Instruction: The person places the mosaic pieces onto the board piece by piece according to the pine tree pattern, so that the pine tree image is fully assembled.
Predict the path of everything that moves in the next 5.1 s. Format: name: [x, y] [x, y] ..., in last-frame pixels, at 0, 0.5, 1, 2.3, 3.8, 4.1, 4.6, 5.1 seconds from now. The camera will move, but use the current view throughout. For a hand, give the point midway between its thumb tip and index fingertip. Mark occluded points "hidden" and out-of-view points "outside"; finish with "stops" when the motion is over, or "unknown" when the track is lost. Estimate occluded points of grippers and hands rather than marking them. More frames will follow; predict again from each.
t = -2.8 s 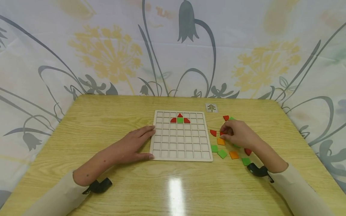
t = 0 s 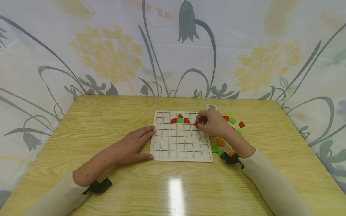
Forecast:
red quarter-circle tile: hidden hidden hidden [213, 133] [204, 125] [198, 125] [183, 126] [172, 125]
right hand: [199, 125] [195, 125] [196, 126] [213, 131] [204, 129] [198, 127] [185, 125] [174, 124]

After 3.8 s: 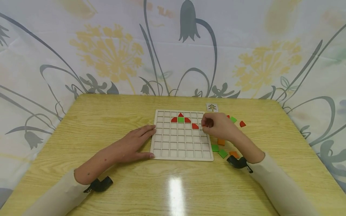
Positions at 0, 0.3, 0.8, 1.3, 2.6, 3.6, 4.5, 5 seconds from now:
red quarter-circle tile: [205, 125] [198, 124] [184, 125] [173, 124] [166, 125] stops
right hand: [205, 128] [198, 126] [185, 125] [175, 123] [168, 124] [179, 125] [215, 128] [232, 129]

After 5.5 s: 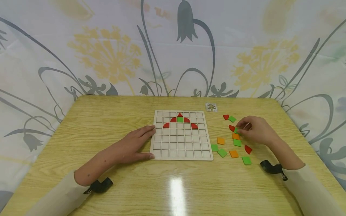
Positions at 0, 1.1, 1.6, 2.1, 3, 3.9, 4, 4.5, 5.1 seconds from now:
green square tile: [236, 131] [237, 130] [234, 130] [218, 126] [186, 126] [173, 125] stops
right hand: [237, 130] [239, 130] [235, 128] [220, 126] [188, 124] [174, 123] [174, 123] [174, 124] [182, 127]

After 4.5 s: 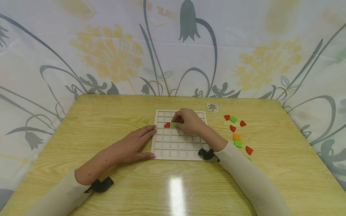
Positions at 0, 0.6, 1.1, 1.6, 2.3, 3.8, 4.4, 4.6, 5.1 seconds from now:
green square tile: [233, 119] [233, 119] hidden hidden [233, 119] [227, 121] [212, 122] [206, 122] [194, 122]
right hand: [175, 124] [183, 127] [207, 121] [228, 115] [232, 119] [228, 119] [213, 120] [207, 121] [196, 120]

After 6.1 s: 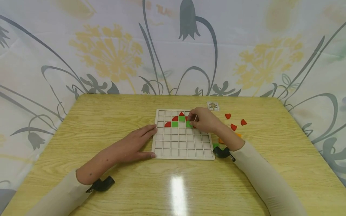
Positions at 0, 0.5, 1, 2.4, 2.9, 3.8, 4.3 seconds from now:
orange square tile: [221, 142] [221, 142] [221, 142] [222, 140] [222, 140] [220, 139] [213, 133]
right hand: [190, 122] [191, 123] [196, 123] [222, 138] [223, 140] [223, 138] [215, 132]

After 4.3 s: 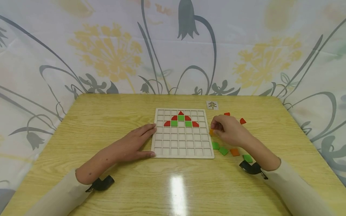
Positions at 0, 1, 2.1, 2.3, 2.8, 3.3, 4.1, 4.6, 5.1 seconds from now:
orange square tile: [212, 132] [191, 125] [181, 123] stops
right hand: [214, 131] [192, 123] [183, 120] [183, 121] [185, 121] [198, 126] [216, 141] [216, 146] [218, 147]

